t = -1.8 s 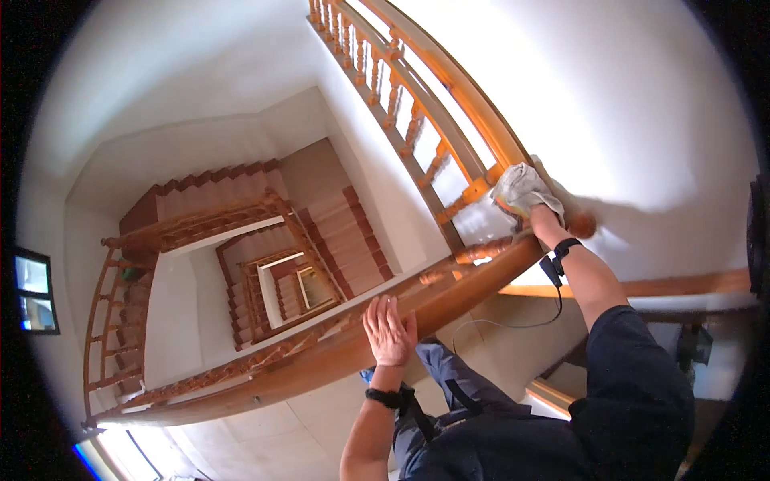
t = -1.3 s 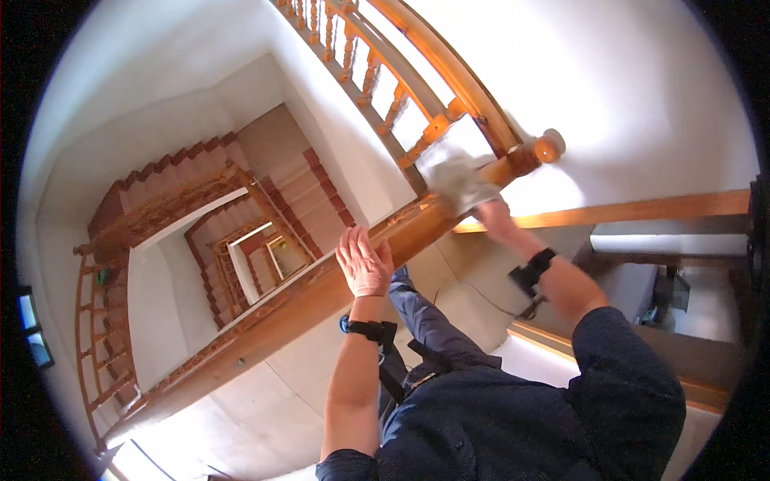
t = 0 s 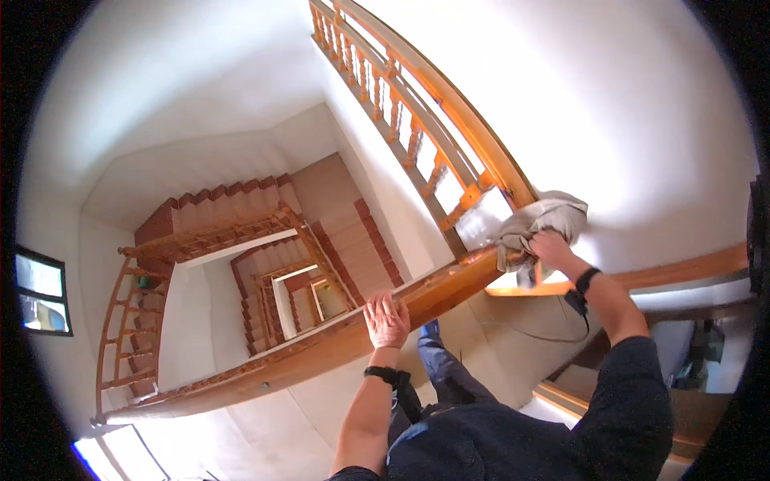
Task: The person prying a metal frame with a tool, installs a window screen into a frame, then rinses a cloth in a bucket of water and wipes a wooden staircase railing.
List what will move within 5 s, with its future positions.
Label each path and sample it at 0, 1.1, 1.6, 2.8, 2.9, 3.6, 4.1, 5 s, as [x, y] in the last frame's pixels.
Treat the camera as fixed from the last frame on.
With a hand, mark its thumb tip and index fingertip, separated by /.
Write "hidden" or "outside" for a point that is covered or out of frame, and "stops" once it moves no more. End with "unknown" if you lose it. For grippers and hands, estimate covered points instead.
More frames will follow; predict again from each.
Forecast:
grey cleaning cloth: [540, 226] [484, 292] [490, 260] [379, 320] [394, 312] [387, 301] [232, 372] [151, 392]
left hand: [404, 301]/[392, 290] [399, 300]/[387, 289] [383, 327]/[367, 316] [377, 480]/outside [376, 479]/outside [379, 475]/[374, 477] outside outside
right hand: [538, 251]/[539, 249] [507, 286]/[504, 269] [484, 288]/[475, 265] [391, 324]/[366, 311] [413, 312]/[390, 297] [404, 296]/[380, 280] [241, 365]/[218, 356] [156, 389]/[142, 382]

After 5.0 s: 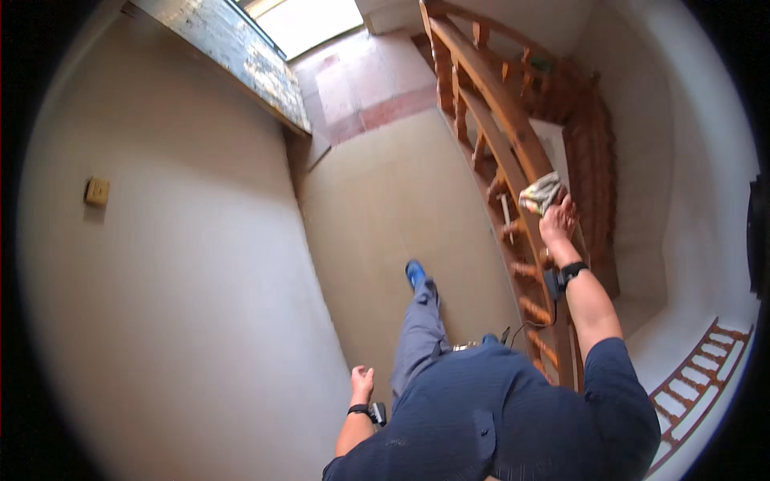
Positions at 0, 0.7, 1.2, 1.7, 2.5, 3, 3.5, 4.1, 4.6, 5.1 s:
grey cleaning cloth: [543, 194] [459, 60] [436, 48] [492, 112] [442, 42] [533, 162] [486, 65] [425, 6] [440, 48] [429, 10]
left hand: [370, 372]/[359, 369] [316, 239]/[307, 238] [309, 192]/[304, 193] [271, 175]/[269, 174] [279, 182]/[278, 182] [335, 143]/[332, 142] outside [344, 74]/[340, 74] [315, 84]/[313, 83] [353, 52]/[353, 53]
right hand: [551, 212]/[563, 187] [467, 67]/[476, 53] [445, 50]/[450, 39] [491, 131]/[495, 127] [454, 56]/[454, 51] [538, 176]/[537, 164] [494, 74]/[498, 70] [434, 1]/[438, 4] [433, 56]/[439, 56] [419, 15]/[418, 14]

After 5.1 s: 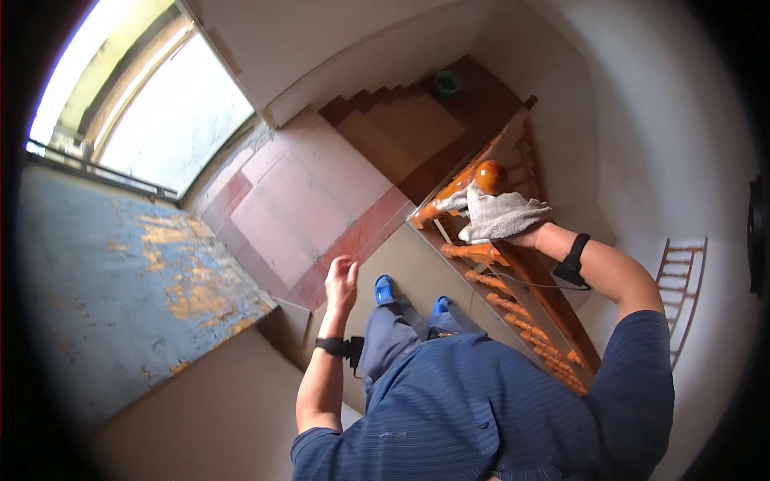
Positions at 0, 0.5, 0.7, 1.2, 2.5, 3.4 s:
grey cleaning cloth: [496, 215] [486, 170] [476, 174] [486, 140] [490, 183] [552, 269]
left hand: [356, 263]/[349, 259] [495, 147]/[485, 128] [495, 155]/[485, 133] [487, 161]/[486, 137] [467, 151]/[469, 132] [444, 126]/[437, 116]
right hand: [483, 228]/[474, 219] [495, 158]/[490, 147] [480, 172]/[478, 159] [492, 142]/[492, 141] [488, 189]/[481, 179] [549, 290]/[550, 279]

